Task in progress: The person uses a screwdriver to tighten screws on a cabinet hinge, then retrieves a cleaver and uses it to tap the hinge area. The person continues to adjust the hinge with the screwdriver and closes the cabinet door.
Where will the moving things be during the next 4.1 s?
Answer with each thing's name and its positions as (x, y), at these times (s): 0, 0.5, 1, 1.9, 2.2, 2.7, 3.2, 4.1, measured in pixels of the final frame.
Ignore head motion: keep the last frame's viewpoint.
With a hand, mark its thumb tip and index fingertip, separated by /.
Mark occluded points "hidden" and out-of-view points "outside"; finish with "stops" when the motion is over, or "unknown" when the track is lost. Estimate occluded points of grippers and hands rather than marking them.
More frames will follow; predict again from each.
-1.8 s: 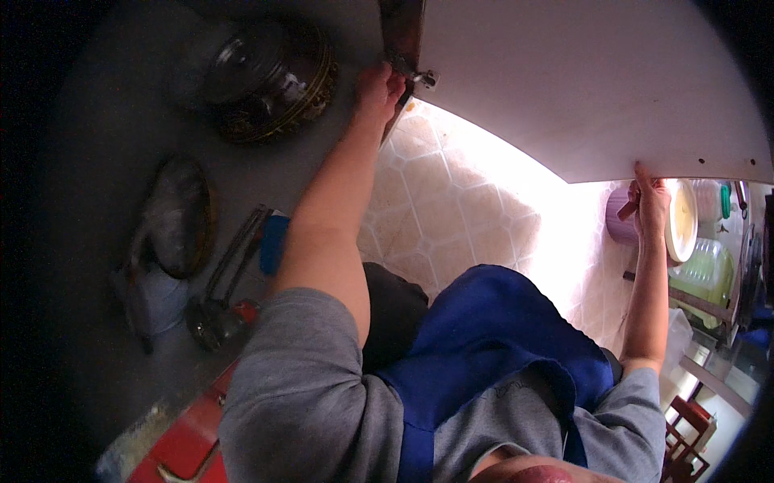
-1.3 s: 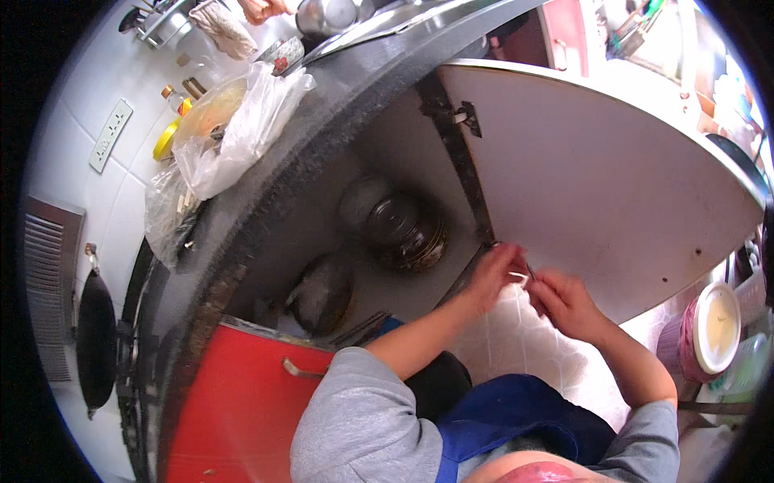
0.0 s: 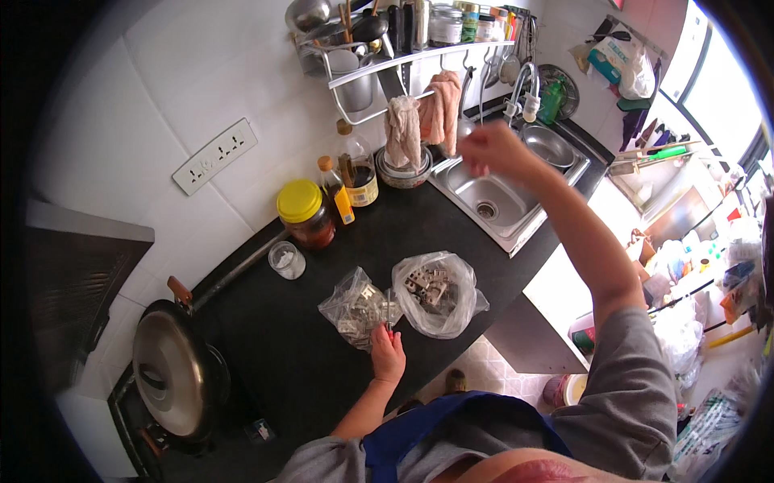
red-handled screwdriver: (388, 326) (389, 324) (391, 325) (393, 332) (402, 344) hidden hidden hidden
steel cleaver with black handle: hidden hidden hidden (506, 392) (504, 398) (465, 349) (438, 345) (452, 356)
left hand: (397, 334)/(385, 322) (397, 335)/(382, 321) (396, 335)/(384, 324) (404, 330)/(387, 322) (395, 370)/(383, 370) (458, 370)/(458, 367) (428, 343)/(427, 337) (441, 350)/(445, 346)
right hand: (462, 149)/(464, 158) (380, 39)/(381, 39) (407, 19)/(408, 20) (537, 394)/(537, 389) (523, 384)/(525, 385) (478, 377)/(481, 376) (476, 325)/(465, 334) (465, 370)/(465, 371)

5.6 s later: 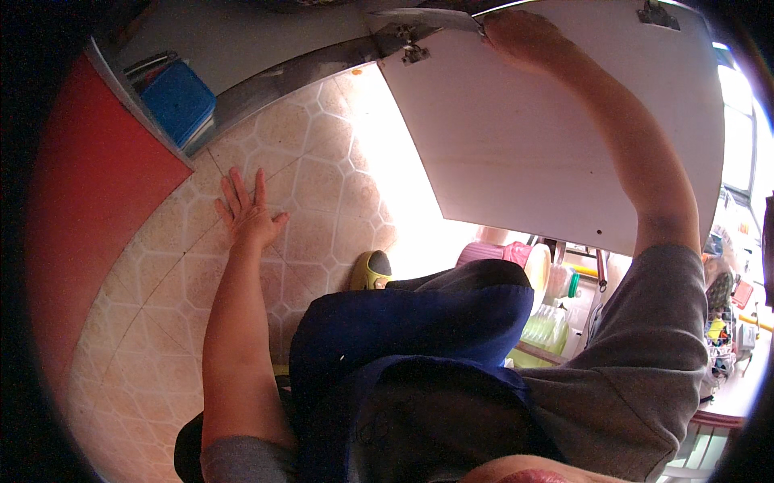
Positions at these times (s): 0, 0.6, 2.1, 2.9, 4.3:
steel cleaver with black handle: (441, 19) (446, 21) (431, 15) (413, 11) (391, 103)
right hand: (489, 39)/(498, 30) (497, 32)/(504, 29) (483, 30)/(491, 27) (467, 27)/(478, 23) (411, 143)/(417, 149)

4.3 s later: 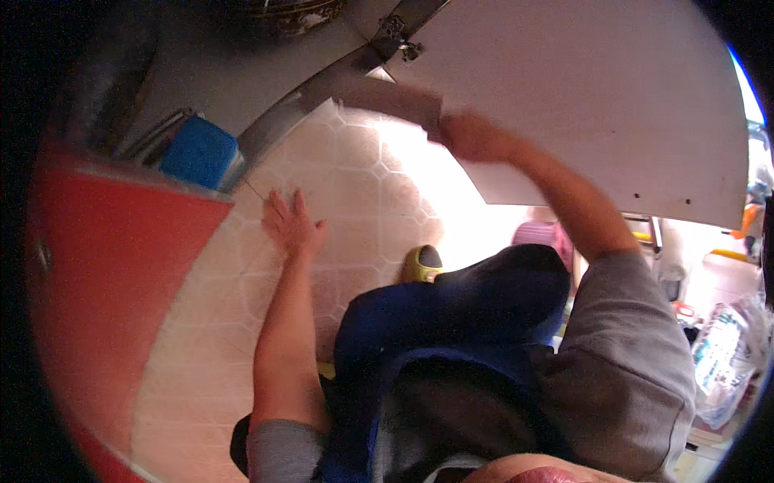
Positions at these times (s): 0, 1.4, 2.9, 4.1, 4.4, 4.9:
red cabinet door with white inner face: (580, 103) (580, 103) (580, 103) (580, 103) (580, 103) (556, 56)
steel cleaver with black handle: (399, 104) (378, 183) (386, 179) stops
metal cabinet hinge: (408, 47) (408, 47) (389, 56) (412, 55) stops
left hand: (319, 218)/(296, 191) (359, 49)/(357, 50) (367, 25)/(368, 33) (409, 81)/(397, 73) (415, 82)/(399, 58) (423, 69)/(414, 63)
right hand: (430, 137)/(440, 141) (404, 210)/(413, 204) (411, 110)/(414, 111) (446, 113)/(442, 112) (449, 114)/(444, 114) (455, 113)/(451, 113)

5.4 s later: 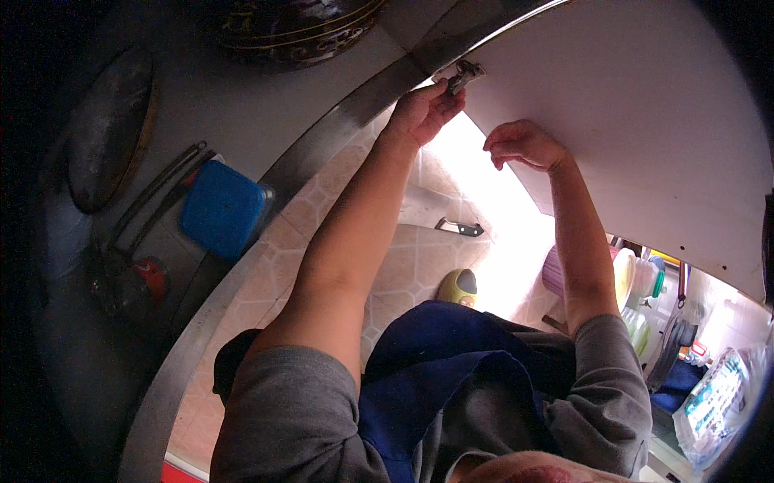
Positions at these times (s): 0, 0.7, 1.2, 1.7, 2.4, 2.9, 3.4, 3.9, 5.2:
red cabinet door with white inner face: (629, 127) (621, 129) (622, 130) (616, 166) (620, 194) (618, 168) (613, 154) (612, 172) (627, 139)
metal cabinet hinge: (461, 76) (462, 74) (457, 74) (455, 70) (441, 63) (435, 52) (437, 55) (439, 53) (444, 63)
left hand: (442, 78)/(452, 79) (437, 47)/(450, 57) (436, 51)/(448, 63) (440, 78)/(443, 81) (424, 67)/(422, 67) (409, 42)/(406, 42) (410, 39)/(404, 39) (414, 42)/(411, 43) (417, 54)/(411, 59)
right hand: (494, 153)/(488, 150) (495, 153)/(491, 153) (497, 159)/(491, 157) (482, 152)/(476, 153) (507, 187)/(509, 192) (502, 195)/(502, 201) (483, 188)/(480, 190) (485, 192)/(482, 194) (469, 144)/(463, 146)

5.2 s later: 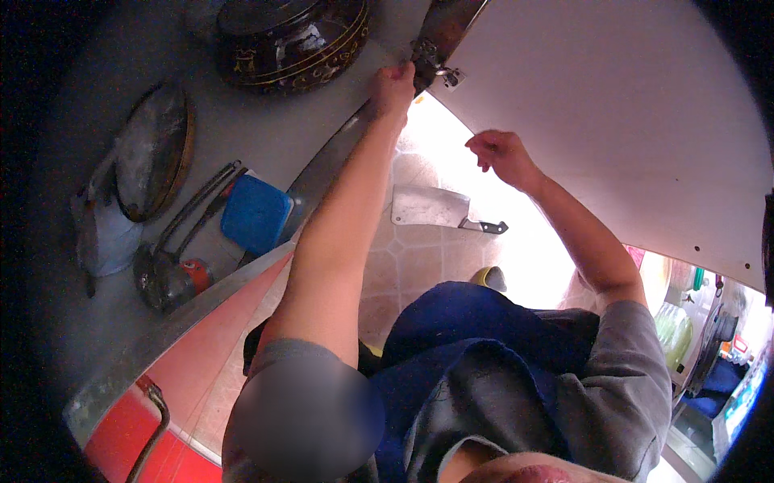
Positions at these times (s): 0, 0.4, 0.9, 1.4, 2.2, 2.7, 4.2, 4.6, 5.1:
red cabinet door with white inner face: (617, 115) (617, 115) (617, 115) (617, 115) (629, 151) (679, 217) (145, 106) (220, 44) (269, 83)
metal cabinet hinge: (445, 74) (446, 73) (445, 77) (443, 75) (442, 69) (433, 63) hidden hidden hidden
left hand: (417, 70)/(413, 75) (418, 52)/(423, 59) (425, 50)/(423, 56) (411, 51)/(418, 61) (421, 57)/(420, 45) (396, 208)/(410, 201) (294, 291)/(289, 273) (125, 363)/(144, 364) (112, 371)/(129, 361)
right hand: (474, 146)/(469, 148) (475, 158)/(473, 160) (513, 202)/(512, 204) (505, 201)/(500, 204) (637, 236)/(647, 228) (568, 313)/(569, 294) (316, 241)/(329, 233) (307, 230)/(316, 234) (316, 234)/(323, 238)

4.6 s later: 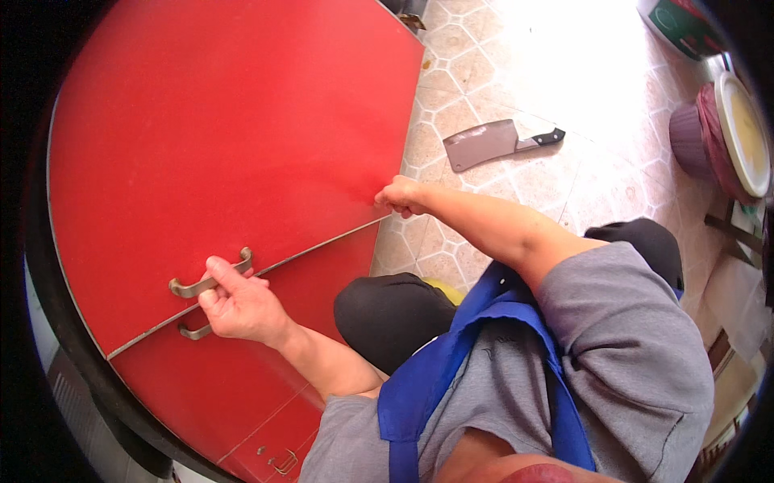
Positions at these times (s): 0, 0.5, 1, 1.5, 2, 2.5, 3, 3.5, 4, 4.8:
red cabinet door with white inner face: (230, 139) (269, 134) (319, 76) (319, 76) (319, 76) (319, 76) (319, 76) (319, 76) hidden hidden
steel cleaver with black handle: (496, 145) (496, 145) (496, 145) (496, 145) (496, 145) (505, 159) (656, 224) hidden hidden hidden
left hand: (211, 257)/(224, 265) (208, 267)/(224, 274) (203, 284)/(218, 286) (285, 264)/(305, 258) (473, 197)/(485, 195) (527, 239)/(527, 270) (505, 395)/(516, 404) unknown
right hand: (377, 204)/(385, 204) (389, 205)/(398, 206) (529, 29)/(542, 33) (512, 77)/(512, 80) (499, 219)/(492, 209) (545, 189)/(537, 179) (667, 320)/(669, 312) unknown

